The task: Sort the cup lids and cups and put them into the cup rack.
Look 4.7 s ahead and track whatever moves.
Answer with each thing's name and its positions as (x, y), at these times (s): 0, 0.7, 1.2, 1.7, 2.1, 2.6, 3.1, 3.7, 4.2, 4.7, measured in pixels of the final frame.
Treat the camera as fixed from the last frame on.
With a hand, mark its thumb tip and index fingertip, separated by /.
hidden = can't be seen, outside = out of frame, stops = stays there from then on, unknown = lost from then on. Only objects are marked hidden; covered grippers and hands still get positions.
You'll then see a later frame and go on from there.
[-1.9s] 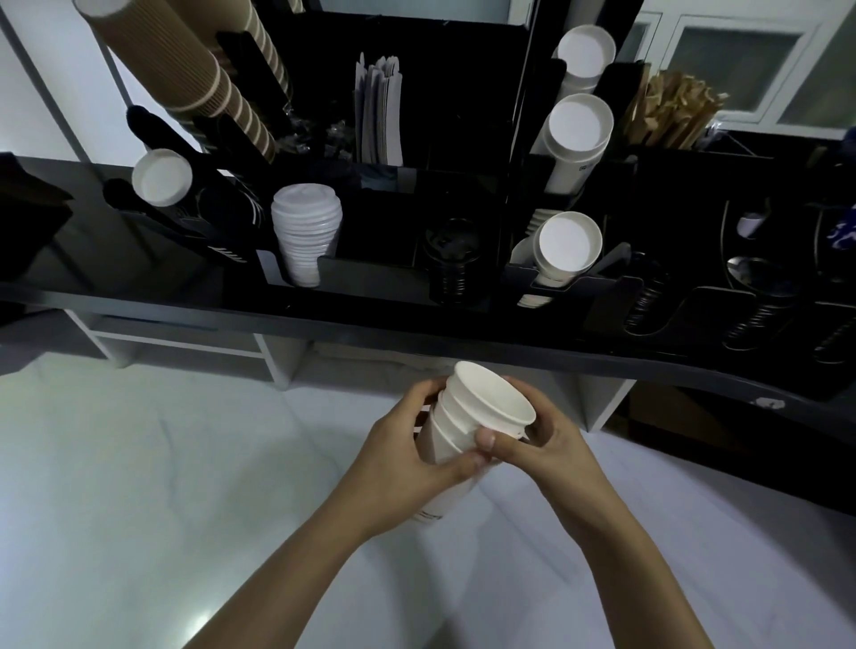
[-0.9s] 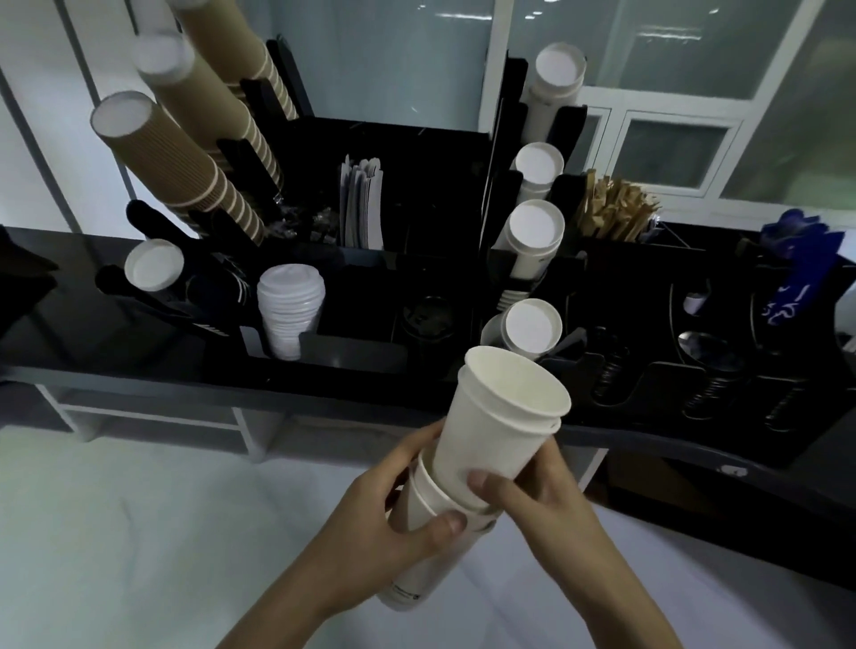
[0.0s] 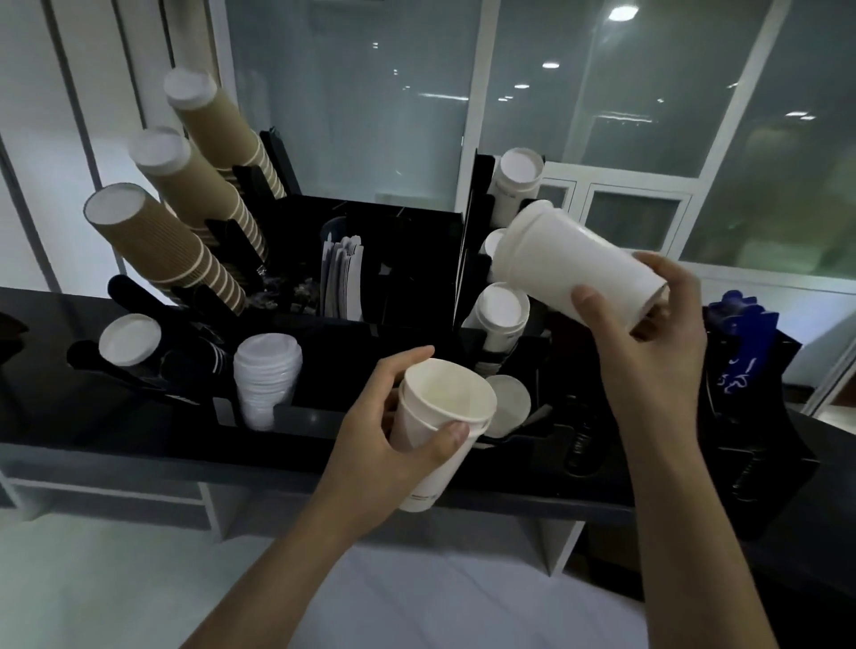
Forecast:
nested white paper cups: (578, 268) (514, 201) (510, 215) (509, 231) stops
nested white paper cups: (439, 431) (429, 394) (428, 394) (424, 398) (427, 403) (437, 413) (467, 408) (519, 393) (525, 379) (508, 392)
left hand: (465, 435)/(437, 356) (454, 391)/(426, 320) (451, 390)/(423, 320) (447, 393)/(420, 325) (452, 398)/(424, 328) (460, 408)/(431, 333) (496, 387)/(453, 320) (461, 361)/(467, 324) (456, 396)/(486, 352) (459, 414)/(490, 367)
right hand: (582, 292)/(639, 256) (515, 216)/(546, 134) (511, 237)/(514, 165) (507, 257)/(517, 205) (514, 259)/(518, 203) (531, 311)/(540, 250) (502, 441)/(509, 390) (528, 454)/(588, 386) (518, 409)/(553, 323) (490, 421)/(520, 357)

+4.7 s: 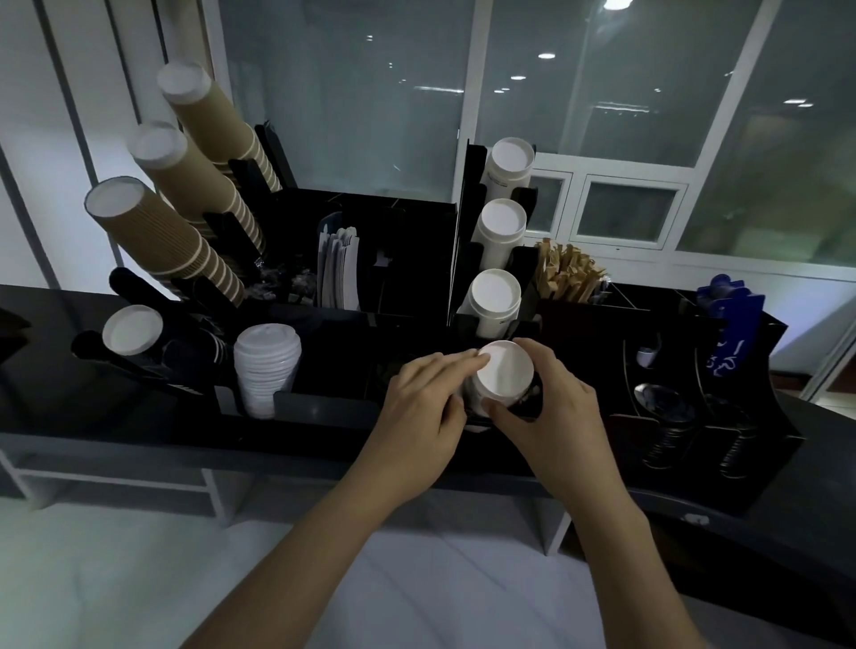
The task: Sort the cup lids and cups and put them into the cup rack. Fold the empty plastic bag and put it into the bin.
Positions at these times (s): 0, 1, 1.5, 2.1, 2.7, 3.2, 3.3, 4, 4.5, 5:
left hand: (452, 398)/(482, 352) (453, 441)/(479, 399) (443, 525)/(477, 491) outside outside outside outside outside outside unknown
right hand: (483, 404)/(511, 343) (506, 435)/(528, 382) (514, 538)/(530, 489) outside outside unknown

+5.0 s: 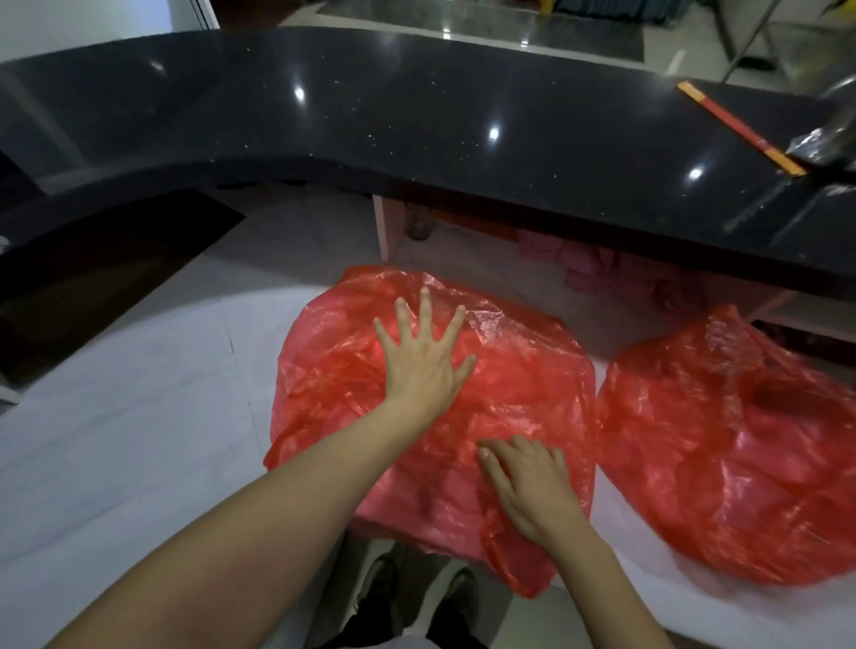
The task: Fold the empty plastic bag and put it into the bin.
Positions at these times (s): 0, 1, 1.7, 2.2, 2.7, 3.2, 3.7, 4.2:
red plastic bag: (439, 415) (421, 424) (413, 371) (404, 383) (393, 398) (419, 393) (427, 402) (426, 427)
left hand: (473, 353)/(458, 304) (453, 394)/(453, 350) (416, 483)/(431, 437) (354, 451)/(375, 449) (315, 439)/(298, 456) (328, 294)/(326, 278) (446, 414)/(450, 368) (458, 453)/(457, 392)
right hand: (484, 451)/(476, 439) (499, 417)/(516, 379) (548, 430)/(532, 393) (544, 436)/(540, 373) (487, 445)/(478, 416) (506, 439)/(503, 461) (505, 474)/(506, 491) (470, 432)/(485, 374)

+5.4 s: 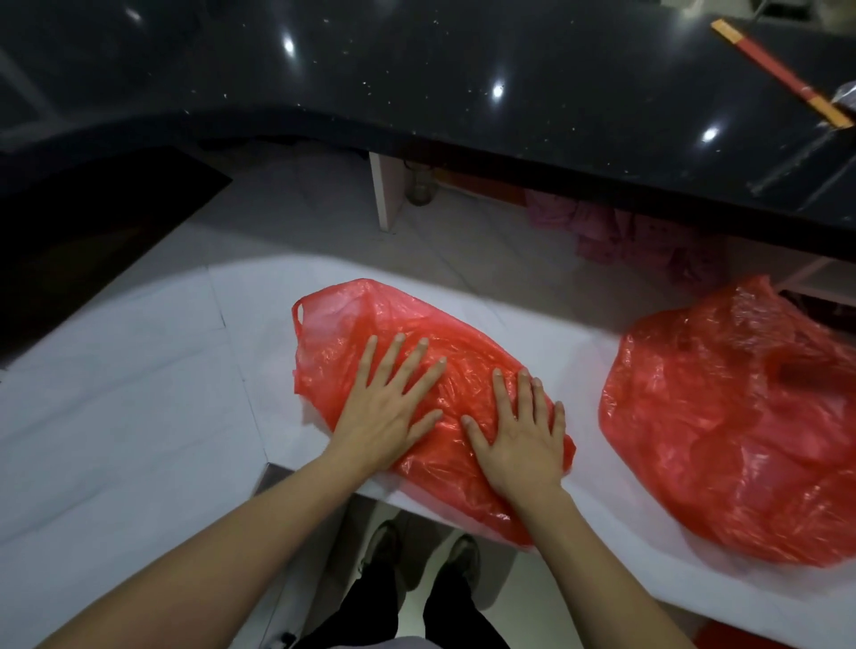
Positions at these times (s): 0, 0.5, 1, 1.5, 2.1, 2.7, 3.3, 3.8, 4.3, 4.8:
red plastic bag: (428, 401) (437, 395) (441, 405) (432, 389) (440, 390) (431, 395) (433, 396) (439, 394) (444, 378) (437, 387)
left hand: (445, 410)/(440, 356) (413, 490)/(426, 424) (385, 442)/(405, 418) (365, 437)/(372, 444) (424, 412)/(439, 385) (435, 410)/(437, 364) (437, 408)/(437, 362) (436, 406)/(438, 358) (420, 453)/(419, 398) (374, 403)/(378, 392)
right hand: (468, 411)/(504, 367) (476, 400)/(514, 376) (546, 433)/(542, 378) (489, 434)/(490, 404) (468, 414)/(503, 425) (460, 414)/(465, 373) (460, 420)/(471, 368) (480, 467)/(471, 427) (487, 429)/(481, 411) (500, 436)/(507, 410)

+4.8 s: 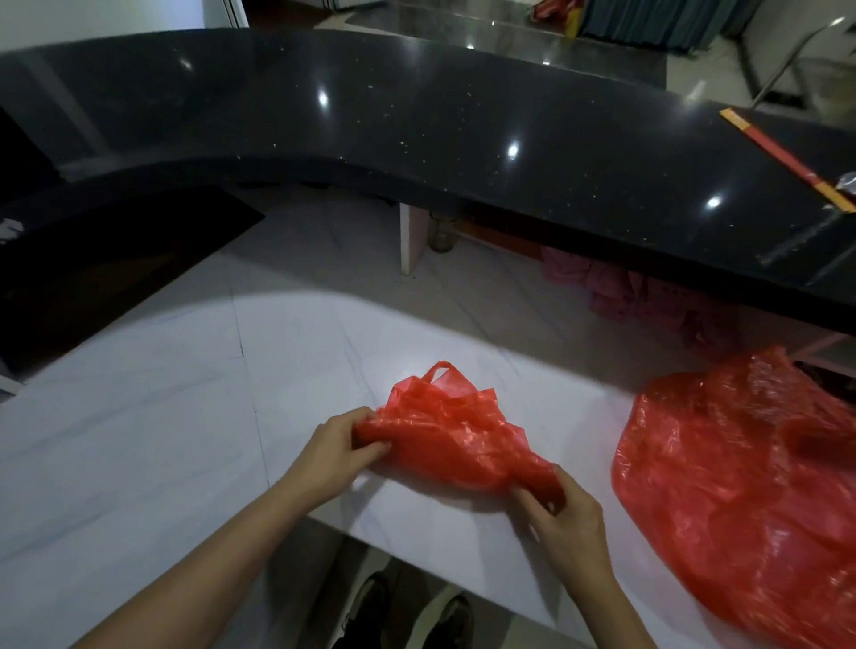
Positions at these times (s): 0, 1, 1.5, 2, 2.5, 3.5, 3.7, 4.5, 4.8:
red plastic bag: (452, 434) (457, 450) (455, 450) (450, 450) (456, 435) (498, 449) stops
left hand: (387, 446)/(391, 434) (459, 456)/(459, 405) (459, 453)/(456, 400) (458, 450)/(461, 399) (463, 462)/(472, 411) (596, 466)/(573, 424) (662, 499)/(646, 443) (659, 504)/(660, 441) (652, 503)/(649, 484)
right hand: (512, 490)/(522, 464) (475, 479)/(482, 434) (473, 478)/(485, 432) (475, 482)/(487, 433) (504, 488)/(512, 435) (819, 530)/(834, 474) outside outside outside

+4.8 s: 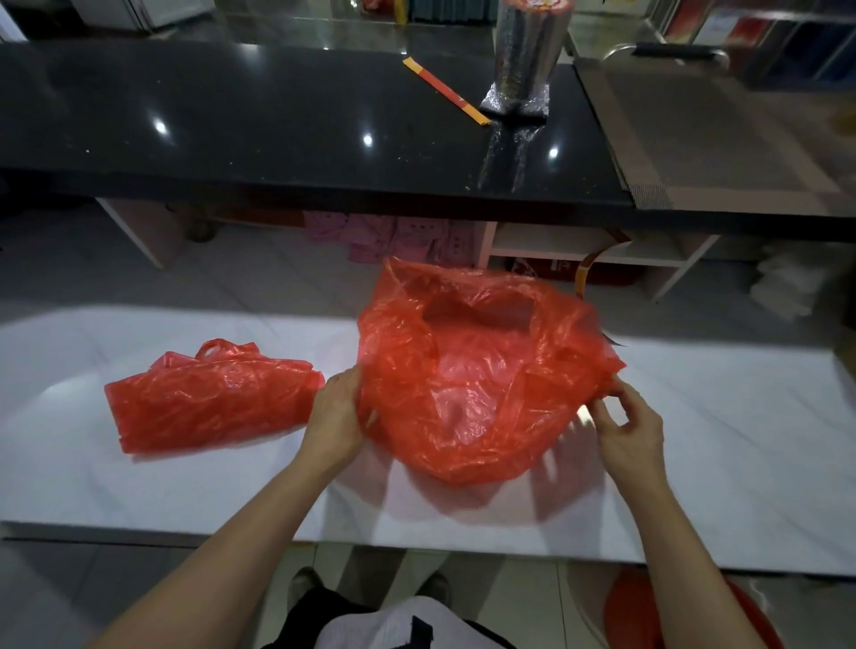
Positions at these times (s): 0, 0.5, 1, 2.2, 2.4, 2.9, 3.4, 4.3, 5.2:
red plastic bag: (481, 371) (487, 373) (477, 395) (461, 410) (461, 409) (452, 409) (462, 410) (437, 420) (434, 424)
left hand: (369, 406)/(370, 391) (335, 361)/(338, 374) (417, 372)/(404, 341) (440, 425)/(412, 347) (437, 418)/(421, 346) (420, 481)/(448, 435) (442, 528)/(449, 446) (366, 454)/(392, 441) (364, 411)/(370, 428)
right hand: (589, 396)/(588, 389) (632, 377)/(637, 379) (594, 409)/(602, 394) (507, 404)/(538, 356) (505, 405)/(541, 361) (508, 417)/(553, 387) (519, 427)/(561, 433) (566, 425)/(517, 366) (513, 448)/(497, 427)

